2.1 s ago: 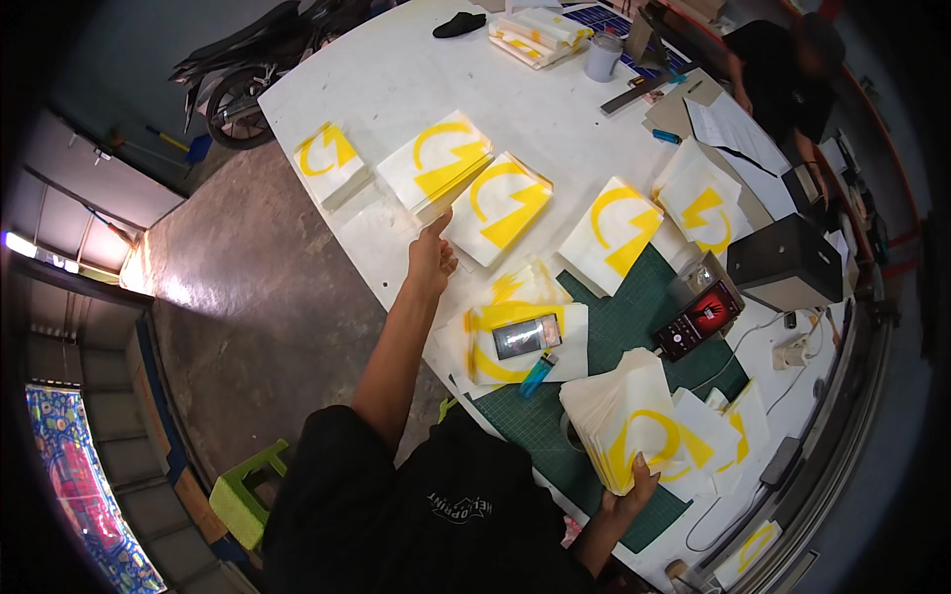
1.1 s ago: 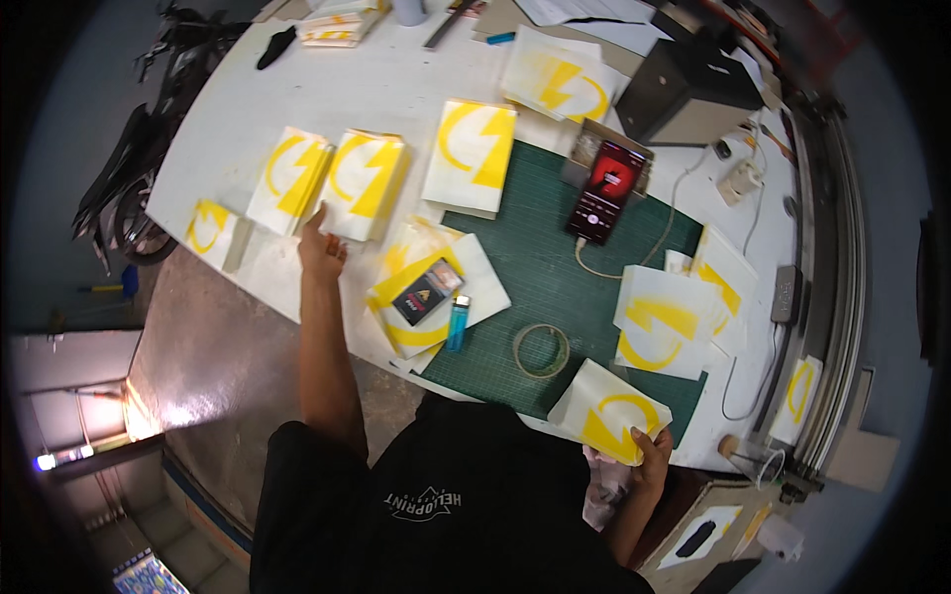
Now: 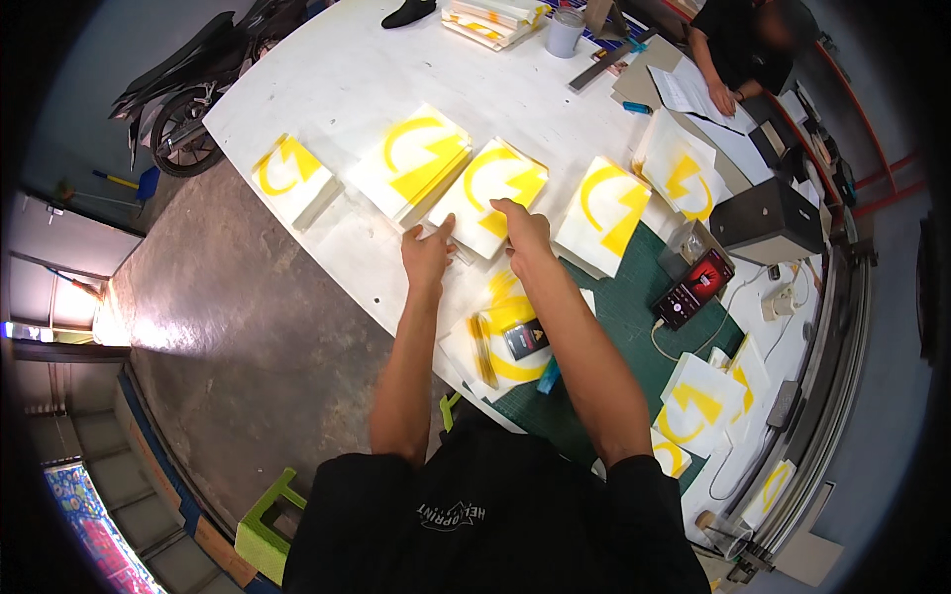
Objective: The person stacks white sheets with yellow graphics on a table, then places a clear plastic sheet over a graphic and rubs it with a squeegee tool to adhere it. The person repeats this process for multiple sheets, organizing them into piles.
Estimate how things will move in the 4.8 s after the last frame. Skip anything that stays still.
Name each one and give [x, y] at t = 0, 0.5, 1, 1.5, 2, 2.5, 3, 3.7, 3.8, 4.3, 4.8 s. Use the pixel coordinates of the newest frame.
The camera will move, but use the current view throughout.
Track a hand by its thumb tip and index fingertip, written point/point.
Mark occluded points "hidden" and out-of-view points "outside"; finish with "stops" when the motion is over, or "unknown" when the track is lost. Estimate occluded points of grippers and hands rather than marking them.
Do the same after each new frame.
stack of white paper bags with yellow logo: [490, 196] [486, 190] [486, 188] [485, 185] [511, 213] [452, 242] [455, 246] [456, 252] [457, 254] [460, 259] [434, 231]
left hand: [452, 215]/[425, 229] [454, 216]/[430, 228] [453, 215]/[433, 229] [452, 217]/[440, 229] [436, 236]/[422, 213] [448, 281]/[410, 216] [449, 279]/[398, 222] [444, 283]/[401, 236] [443, 285]/[402, 239] [434, 278]/[399, 233] [417, 262]/[410, 237]
right hand: [493, 203]/[505, 211] [492, 195]/[504, 208] [495, 189]/[507, 205] [494, 185]/[507, 203] [523, 222]/[535, 205] [461, 274]/[472, 213] [464, 269]/[487, 197] [480, 266]/[486, 214] [485, 269]/[489, 215] [497, 262]/[485, 225] [496, 210]/[478, 178]

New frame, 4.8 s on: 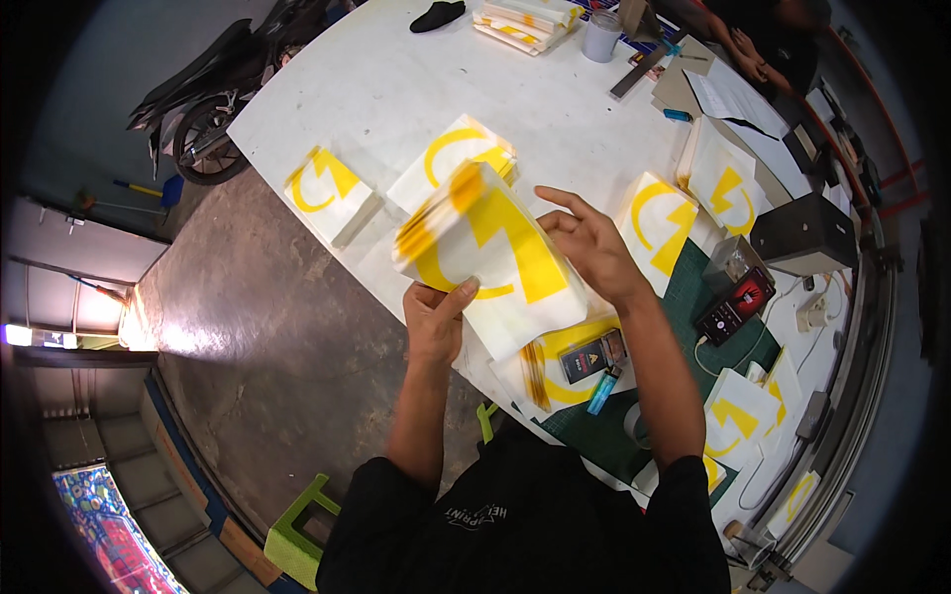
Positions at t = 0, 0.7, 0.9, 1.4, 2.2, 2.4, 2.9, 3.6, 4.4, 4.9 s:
stack of white paper bags with yellow logo: [490, 255] [509, 258] [523, 272] [523, 250] [505, 227] [506, 227] [496, 224] stops
left hand: [472, 286]/[463, 259] [499, 293]/[486, 268] [450, 353]/[481, 283] [475, 274]/[450, 262] [483, 262]/[444, 260] [483, 259]/[443, 257] [465, 266]/[436, 260] [467, 285]/[438, 269] [628, 223]/[613, 228] [622, 220]/[606, 224]
right hand: [559, 238]/[534, 199] [558, 283]/[573, 254] [573, 281]/[577, 246] [554, 236]/[545, 209] [528, 197]/[533, 178] [532, 181]/[545, 170] [554, 198]/[552, 217] [567, 211]/[575, 215] [651, 247]/[653, 253] [652, 247]/[654, 251]

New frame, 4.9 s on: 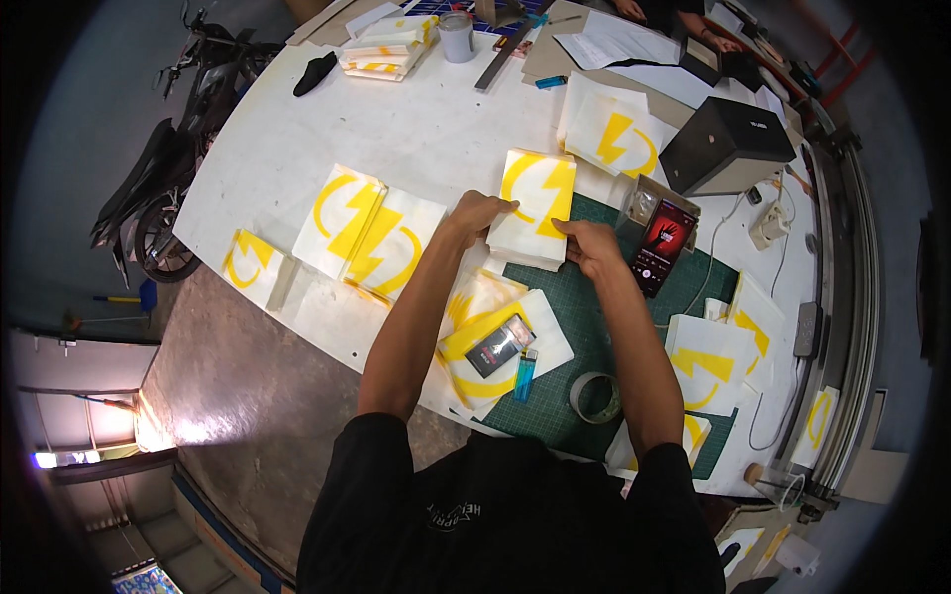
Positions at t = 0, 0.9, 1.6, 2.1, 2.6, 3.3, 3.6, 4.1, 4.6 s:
stack of white paper bags with yellow logo: [533, 206] [537, 205] [498, 189] [403, 221] [417, 231] [406, 355] [401, 357] [426, 279] [360, 229]
left hand: [516, 206]/[507, 214] [523, 203]/[518, 213] [473, 200]/[476, 199] [392, 237]/[389, 223] [405, 254]/[390, 236] [401, 364]/[388, 381] [405, 367]/[384, 381] [426, 326]/[407, 306] [352, 250]/[358, 257]
right hand: [553, 221]/[559, 224] [562, 222]/[563, 226] [536, 196]/[536, 180] [445, 212]/[435, 197] [460, 232]/[455, 207] [485, 320]/[481, 325] [486, 312]/[471, 327] [484, 265]/[475, 237] [393, 202]/[394, 197]

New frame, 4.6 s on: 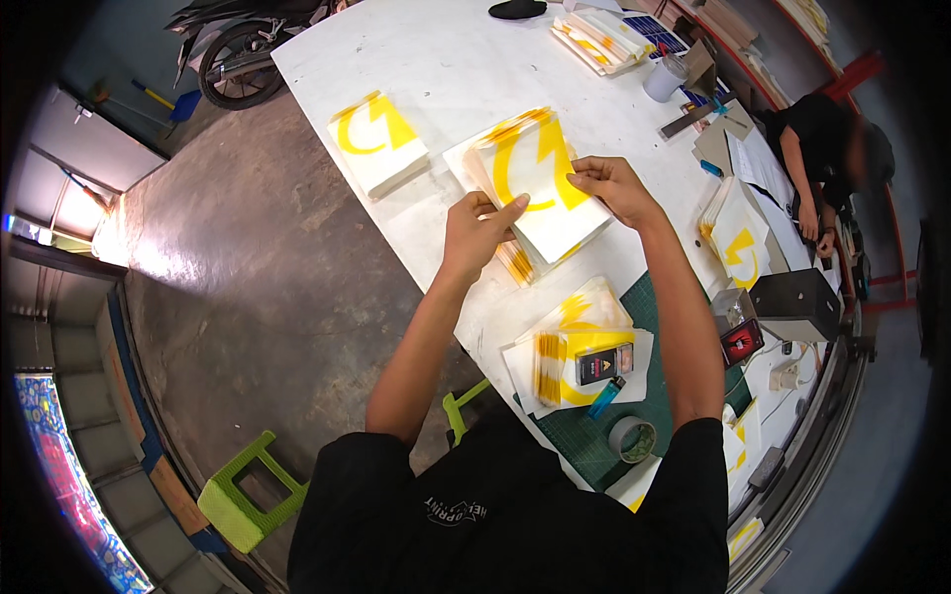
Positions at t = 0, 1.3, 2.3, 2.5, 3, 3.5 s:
stack of white paper bags with yellow logo: [538, 184] [505, 199] [508, 194] [507, 193] [512, 194] [519, 194]
left hand: [524, 198]/[508, 205] [488, 209]/[479, 217] [486, 204]/[469, 211] [486, 204]/[468, 212] [489, 201]/[471, 210] [493, 199]/[474, 209]
right hand: [570, 180]/[565, 173] [535, 194]/[535, 188] [540, 187]/[538, 186] [540, 186]/[538, 185] [591, 176]/[595, 179] [583, 192]/[588, 186]

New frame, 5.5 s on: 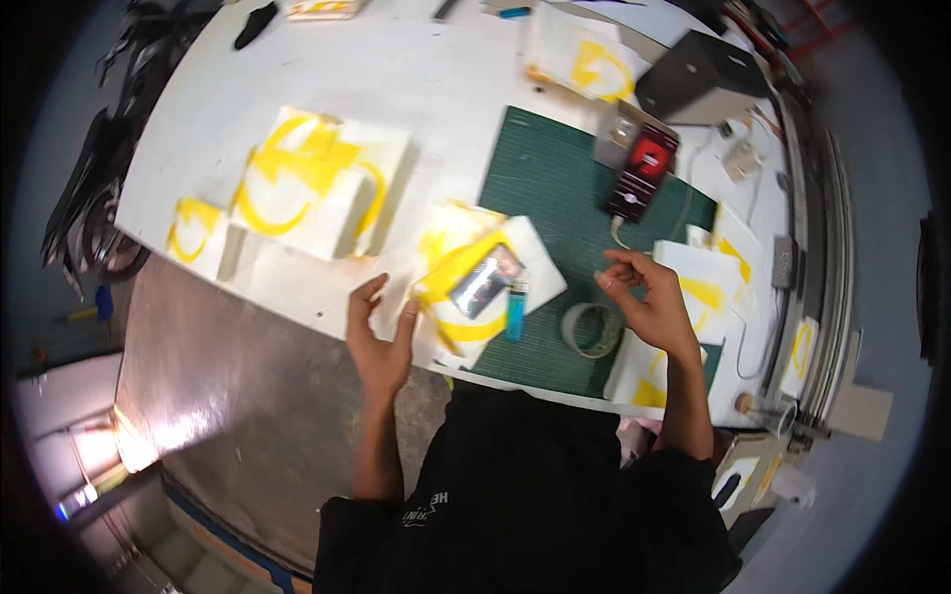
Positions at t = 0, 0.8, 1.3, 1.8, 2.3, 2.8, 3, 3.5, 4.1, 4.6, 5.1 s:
stack of white paper bags with yellow logo: [487, 282] [487, 282] [487, 282] [487, 282] [491, 285] [493, 286] [492, 291] [508, 300] [483, 308] [479, 319] [482, 311]
dark cigarette pack: [486, 279] [486, 279] [486, 279] [557, 236] [587, 251] stops
blue lighter: [516, 312] [516, 312] [516, 312] [516, 312] [514, 301] [632, 271] stops
left hand: [408, 304]/[382, 281] [601, 404]/[604, 368] [429, 308]/[405, 283] [444, 311]/[404, 278] [471, 294]/[446, 258] [476, 299]/[444, 258] [477, 304]/[444, 264] [490, 339]/[477, 312] [464, 341]/[464, 290] [453, 353]/[390, 283] [443, 342]/[399, 290]
right hand: [603, 281]/[605, 255] [706, 380]/[715, 373] [547, 308]/[540, 277] [554, 263]/[574, 228] [502, 318]/[524, 278] [594, 300]/[622, 271] [508, 358]/[526, 315] [544, 380]/[562, 357] [527, 332]/[510, 268] [519, 337]/[536, 263] [529, 321]/[546, 269]

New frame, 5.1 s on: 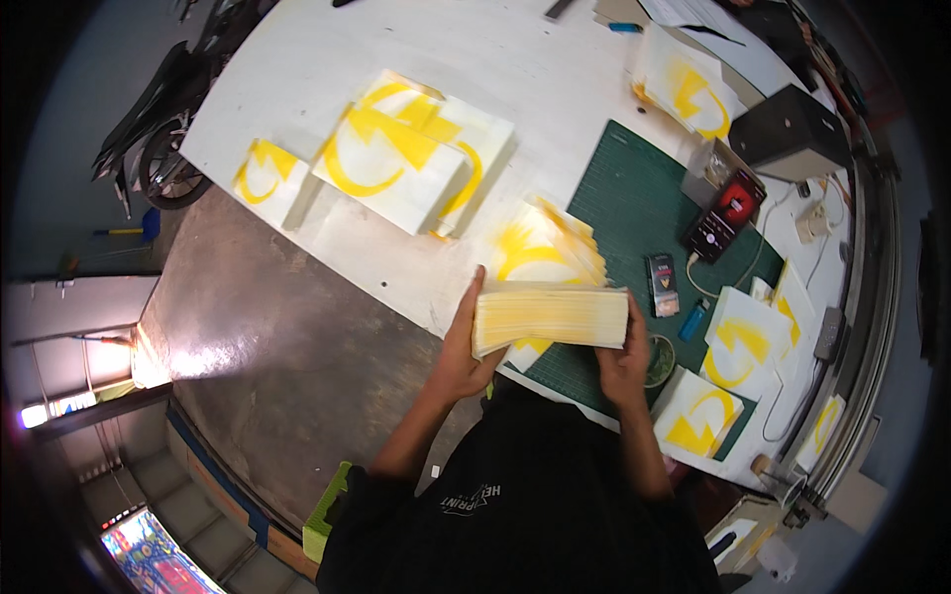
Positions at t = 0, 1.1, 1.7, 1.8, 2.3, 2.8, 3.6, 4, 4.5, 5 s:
stack of white paper bags with yellow logo: [551, 316] [553, 352] [590, 372] [589, 371] [614, 354] [593, 284] [496, 97] [447, 100] [448, 108] [438, 104]
left hand: [505, 338]/[477, 276] [499, 363]/[474, 328] [547, 406]/[544, 432] [549, 410]/[541, 433] [559, 371]/[558, 357] [581, 308]/[576, 272] [388, 218]/[342, 221] [381, 195]/[365, 192] [387, 189]/[368, 193] [380, 188]/[370, 184]
right hand: [592, 336]/[621, 290] [632, 365]/[621, 359] [677, 446]/[665, 423] [678, 448]/[667, 425] [688, 392]/[675, 385] [650, 281]/[666, 212] [523, 93]/[504, 82] [469, 92]/[458, 90] [460, 103]/[460, 102] [434, 96]/[450, 106]

